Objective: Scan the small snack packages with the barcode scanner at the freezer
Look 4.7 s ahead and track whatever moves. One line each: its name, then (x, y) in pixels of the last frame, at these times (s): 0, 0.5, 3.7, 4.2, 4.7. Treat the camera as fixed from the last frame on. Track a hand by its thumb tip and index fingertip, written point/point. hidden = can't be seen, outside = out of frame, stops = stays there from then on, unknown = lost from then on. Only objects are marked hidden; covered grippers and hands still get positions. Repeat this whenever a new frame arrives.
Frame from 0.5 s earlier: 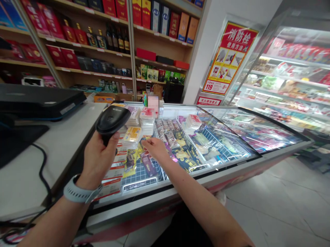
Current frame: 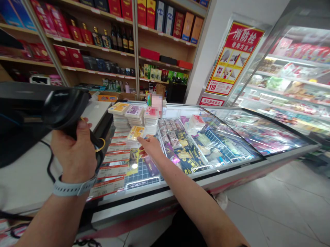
black barcode scanner: (66, 108) (119, 118) (89, 112) (136, 127) (156, 143)
yellow-label snack package: (136, 133) (157, 134) (182, 131) stops
red-label snack package: hidden (138, 135) hidden (171, 136) (173, 136)
left hand: (86, 123)/(79, 117) (128, 136)/(124, 130) (100, 124)/(94, 119) (136, 141)/(133, 134) (151, 155)/(149, 152)
right hand: (136, 138)/(141, 145) (165, 139)/(165, 141) unknown

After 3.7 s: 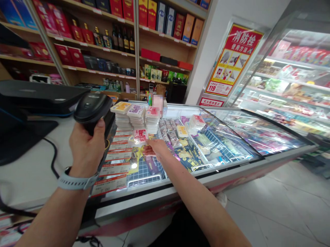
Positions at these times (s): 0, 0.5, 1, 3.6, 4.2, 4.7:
black barcode scanner: (93, 110) (138, 125) (157, 141) hidden hidden (136, 125)
red-label snack package: hidden (172, 134) (174, 134) (183, 130) stops
yellow-label snack package: hidden (145, 136) (145, 136) (137, 137) (142, 137) (173, 133)
left hand: (104, 122)/(97, 117) (139, 139)/(135, 133) (153, 153)/(150, 150) unknown

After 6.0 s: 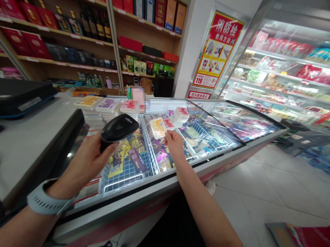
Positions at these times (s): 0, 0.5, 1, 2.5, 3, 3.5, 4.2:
black barcode scanner: (119, 129) (65, 110) hidden hidden (132, 137) (135, 140) (127, 135)
yellow-label snack package: (158, 127) (168, 123) (168, 122) (168, 122) (168, 122) (168, 122) hidden
red-label snack package: (114, 137) (114, 137) (114, 137) (160, 129) (165, 129) (163, 130) (170, 127)
left hand: (117, 144)/(115, 139) (77, 126)/(72, 123) unknown
right hand: (166, 132)/(165, 132) (173, 124)/(174, 128) (149, 134)/(153, 137) (162, 140)/(169, 130) (168, 140)/(174, 130) (166, 140)/(172, 130) (168, 136)/(178, 130)

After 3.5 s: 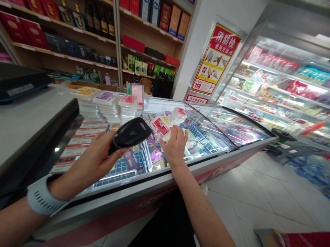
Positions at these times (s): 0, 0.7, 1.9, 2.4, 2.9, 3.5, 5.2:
black barcode scanner: (131, 133) (123, 127) (72, 98) (75, 101) (79, 103) (128, 133) hidden
red-label snack package: (160, 127) (167, 125) (164, 119) (165, 118) (165, 118) (165, 118) hidden
red-label snack package: (128, 100) (128, 100) (128, 100) (128, 100) (139, 111) (153, 124) (169, 117)
left hand: (126, 148)/(124, 144) (121, 141)/(118, 139) (79, 115)/(75, 110) unknown
right hand: (162, 137)/(169, 128) (165, 134)/(175, 128) (165, 128)/(171, 125) (128, 100)/(136, 110) unknown

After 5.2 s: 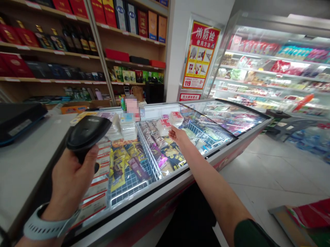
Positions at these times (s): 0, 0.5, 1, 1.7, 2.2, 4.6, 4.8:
black barcode scanner: hidden hidden (79, 132) (131, 148) (135, 152) (88, 133) (119, 142)
blue-label snack package: (127, 118) (127, 118) (126, 118) (156, 135) (155, 139) (165, 121) (165, 121)
blue-label snack package: hidden hidden hidden (128, 121) (128, 121) (134, 122) (148, 130)
right hand: (171, 126)/(171, 129) (137, 121)/(142, 128) (129, 116)/(134, 122) (165, 140)/(166, 142) (165, 144)/(167, 145) (142, 124)/(145, 128) (156, 133)/(158, 136)

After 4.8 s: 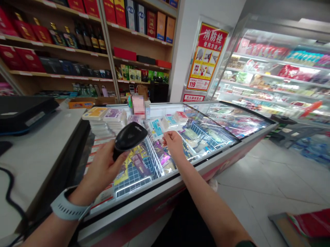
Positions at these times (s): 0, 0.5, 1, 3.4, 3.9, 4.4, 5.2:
black barcode scanner: (130, 137) (145, 148) (144, 148) hidden (134, 139) (132, 138) (127, 136)
blue-label snack package: (156, 128) (163, 139) (163, 139) (173, 119) (173, 119) (173, 119) hidden
purple-label snack package: (134, 119) (134, 119) (134, 119) (145, 120) (150, 126) (149, 127) (173, 115)
left hand: (127, 149)/(124, 142) (140, 160)/(139, 153) (140, 160)/(138, 154) unknown
right hand: (163, 131)/(165, 134) (170, 146)/(171, 147) (170, 146)/(171, 147) (150, 125)/(151, 129) (160, 129)/(161, 129) (159, 129)/(160, 130) (180, 118)/(180, 122)

